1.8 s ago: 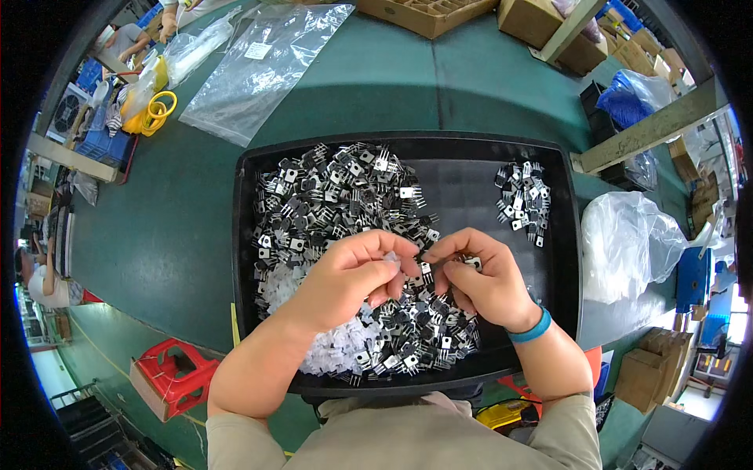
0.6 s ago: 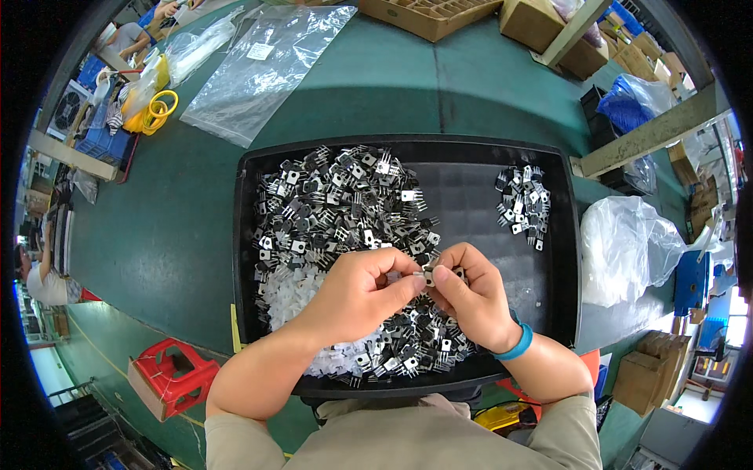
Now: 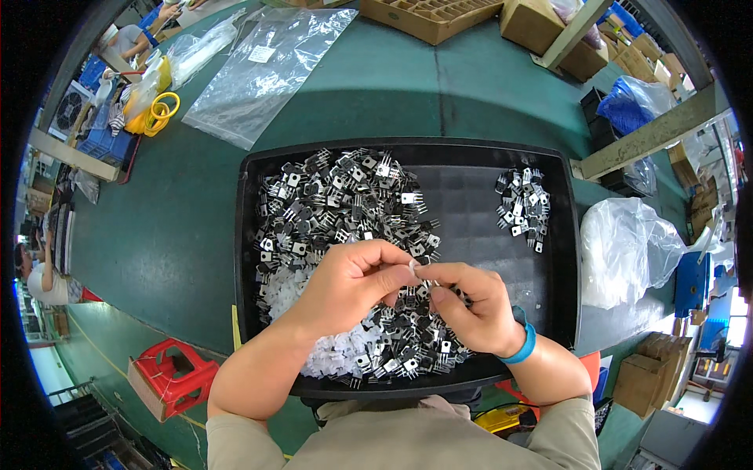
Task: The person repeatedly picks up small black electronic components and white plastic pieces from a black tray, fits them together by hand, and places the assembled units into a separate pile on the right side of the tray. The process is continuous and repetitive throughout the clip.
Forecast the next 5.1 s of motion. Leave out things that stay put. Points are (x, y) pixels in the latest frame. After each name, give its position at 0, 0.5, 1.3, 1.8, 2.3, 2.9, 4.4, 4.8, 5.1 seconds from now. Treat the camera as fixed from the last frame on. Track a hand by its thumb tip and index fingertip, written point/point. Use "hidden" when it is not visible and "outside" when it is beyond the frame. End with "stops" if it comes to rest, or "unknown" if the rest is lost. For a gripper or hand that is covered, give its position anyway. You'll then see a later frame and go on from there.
small white plastic sleeve: (414, 269) (418, 276) (419, 279) (418, 278) (422, 284) (422, 293) (406, 273) (410, 281) (416, 280)
left hand: (409, 272)/(415, 271) (410, 277)/(419, 279) (413, 279)/(419, 286) (411, 278)/(418, 284) (413, 283)/(418, 287) (414, 301)/(415, 299) (407, 283)/(412, 272) (410, 292)/(414, 282) (411, 283)/(413, 277)
right hand: (438, 295)/(420, 272) (438, 298)/(442, 281) (439, 293)/(440, 279) (439, 295)/(438, 280) (440, 299)/(438, 280) (425, 302)/(430, 286) (443, 285)/(440, 268) (435, 289)/(430, 277) (439, 283)/(434, 271)

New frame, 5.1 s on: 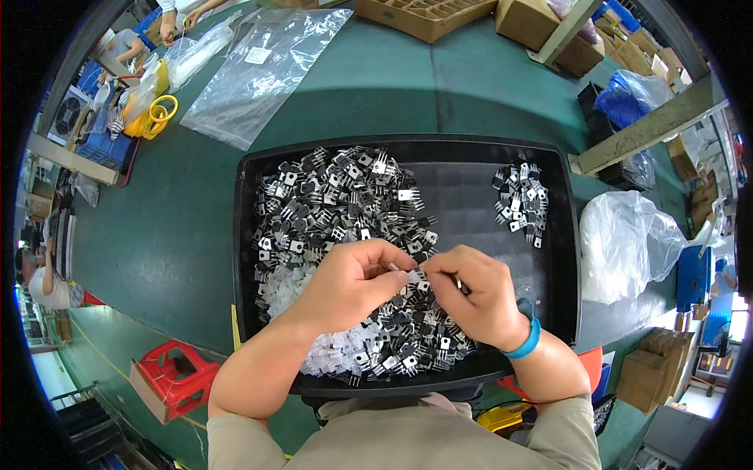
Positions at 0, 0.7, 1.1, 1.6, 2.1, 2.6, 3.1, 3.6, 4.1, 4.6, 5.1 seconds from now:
black three-pin transistor: (426, 274) (424, 277) (465, 258) hidden hidden hidden hidden hidden hidden hidden hidden
handful of black transistors: (462, 286) (449, 296) (474, 270) hidden hidden hidden hidden hidden hidden hidden hidden
black three-pin transistor: hidden hidden hidden hidden hidden hidden (448, 275) (434, 281) (439, 281) (433, 286) (428, 287)
small white plastic sleeve: hidden hidden hidden (389, 250) (390, 244) (402, 256) (407, 269) (405, 269) (411, 277) (412, 286) (414, 289)
left hand: (409, 279)/(410, 273) (409, 289)/(406, 291) (404, 266)/(408, 273) (388, 256)/(407, 248) (386, 249)/(403, 234) (396, 255)/(404, 257) (400, 267)/(404, 255) (402, 270)/(418, 255) (406, 273)/(422, 258) (407, 277)/(421, 259) (406, 292)/(406, 294)
right hand: (437, 279)/(431, 266) (437, 270)/(416, 270) (464, 238)/(458, 247) (441, 277)/(449, 268) (521, 204)/(537, 179) (428, 295)/(432, 282) (445, 284)/(445, 265) (431, 293)/(432, 275) (436, 289)/(437, 274) (434, 293)/(432, 279) (429, 298)/(424, 283)

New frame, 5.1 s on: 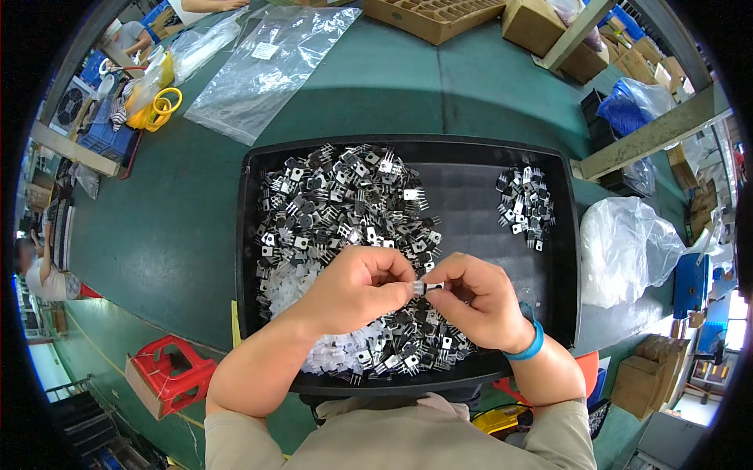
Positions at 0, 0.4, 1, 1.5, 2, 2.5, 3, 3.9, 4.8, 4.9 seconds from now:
black three-pin transistor: (433, 287) (475, 266) hidden hidden hidden hidden hidden hidden hidden hidden
small white plastic sleeve: hidden hidden (402, 257) (405, 254) (413, 269) (415, 270) (415, 272) (422, 279) hidden hidden
left hand: (410, 291)/(410, 293) (387, 275)/(407, 253) (404, 263)/(417, 248) (402, 260)/(408, 249) (406, 265)/(421, 235) (408, 267)/(421, 237) (409, 268)/(422, 241) (413, 279)/(412, 277) (367, 324)/(358, 283) (367, 333)/(356, 289)
right hand: (433, 298)/(429, 282) (474, 251)/(469, 239) (415, 295)/(419, 282) (430, 275)/(436, 265) (438, 279)/(442, 266) (436, 276)/(442, 266) (438, 277)/(444, 269) (436, 287)/(436, 271) (469, 235)/(473, 216) (464, 241)/(466, 224)

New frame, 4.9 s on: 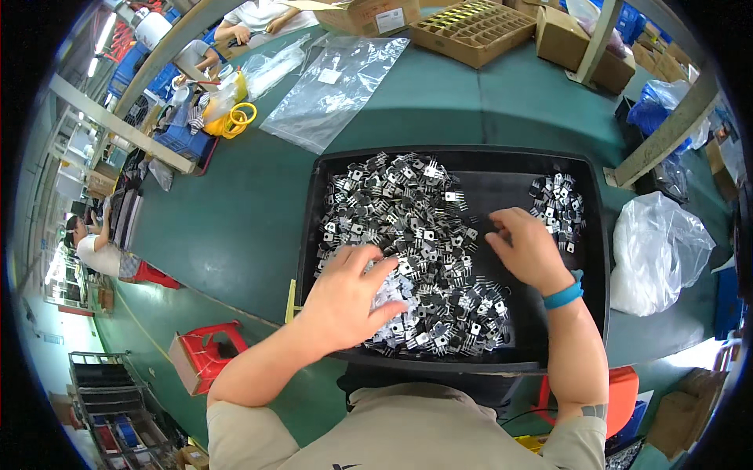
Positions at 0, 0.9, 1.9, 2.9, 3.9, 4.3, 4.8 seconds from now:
handful of white plastic sleeves: hidden (358, 276) (355, 293) (428, 287) (415, 257) (417, 256) (419, 268)
black three-pin transistor: hidden hidden hidden (459, 266) (453, 271) (446, 283) (489, 246)
left hand: (401, 302)/(396, 262) (363, 280)/(366, 267) (358, 261)/(369, 279) (441, 245)/(449, 274) (398, 215)/(413, 240) (400, 213)/(417, 239) (423, 227)/(444, 251)
right hand: (495, 236)/(498, 220) (457, 295)/(461, 286) (450, 285)/(448, 274) (459, 269)/(463, 267) (456, 281)/(449, 266) (451, 296)/(439, 274) (482, 253)/(480, 239)

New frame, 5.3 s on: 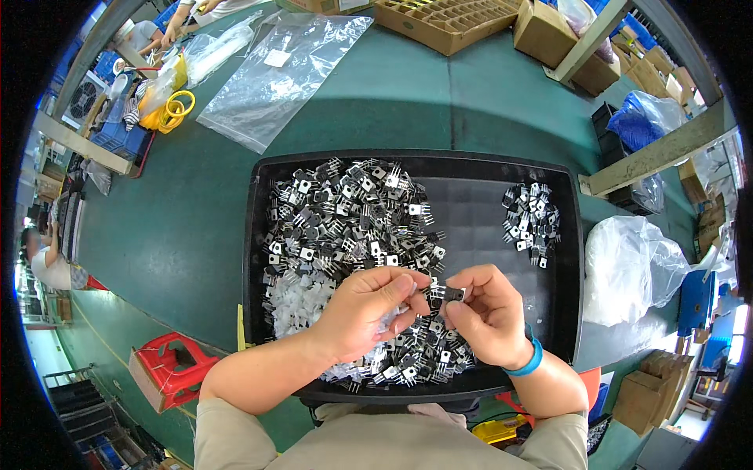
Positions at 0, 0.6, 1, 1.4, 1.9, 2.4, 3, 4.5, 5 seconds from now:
handful of white plastic sleeves: (393, 315) (398, 320) (398, 321) (397, 321) (389, 302) (380, 307) (382, 302) (385, 307) (390, 301)
black three-pin transistor: (452, 294) (444, 300) (443, 302) (445, 298) (438, 305) (487, 263) hidden hidden hidden
small white plastic sleeve: (416, 286) (425, 295) (425, 296) (426, 295) (424, 306) hidden hidden hidden hidden
left hand: (406, 276)/(427, 285) (413, 286)/(429, 297) (415, 285)/(428, 298) (415, 289)/(425, 296) (420, 306)/(419, 310) (396, 299)/(412, 285) (384, 272)/(418, 279) (414, 288)/(424, 297) (415, 298)/(421, 308)
right hand: (447, 309)/(451, 290) (445, 312)/(442, 294) (442, 315)/(441, 294) (445, 309)/(444, 291) (439, 316)/(435, 299) (480, 262)/(478, 254) (447, 266)/(455, 258) (452, 311)/(452, 297) (442, 315)/(442, 298)

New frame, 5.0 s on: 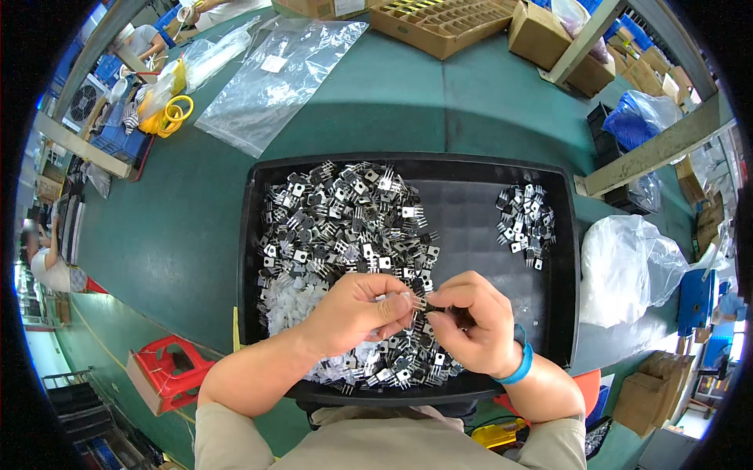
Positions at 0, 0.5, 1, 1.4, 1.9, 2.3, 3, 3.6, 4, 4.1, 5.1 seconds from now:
handful of white plastic sleeves: (381, 302) (382, 307) (378, 302) (376, 309) (379, 295) (384, 293) (382, 283) (377, 300) hidden hidden hidden
black three-pin transistor: (433, 307) (424, 312) (427, 304) (439, 287) hidden hidden hidden hidden hidden hidden hidden
small white plastic sleeve: (415, 302) (411, 307) (414, 306) (426, 290) hidden hidden hidden hidden hidden hidden hidden
black three-pin transistor: hidden hidden hidden hidden hidden hidden (414, 292) (418, 291) (429, 282) (442, 286) (427, 305)
left hand: (406, 299)/(413, 310) (412, 306)/(414, 318) (407, 310)/(408, 310) (389, 292)/(407, 296) (391, 289)/(413, 268) (397, 298)/(409, 280) (397, 285)/(408, 274) (393, 273)/(406, 281) (402, 287)/(407, 289) (396, 281)/(402, 286) (397, 289)/(404, 297)
right hand: (434, 316)/(433, 299) (431, 317)/(425, 303) (430, 313)/(430, 298) (439, 296)/(430, 276) (427, 289)/(431, 277) (433, 294)/(439, 284) (415, 298)/(418, 285) (422, 297)/(425, 296) (436, 289)/(431, 281) (436, 290)/(436, 276) (428, 314)/(430, 304)

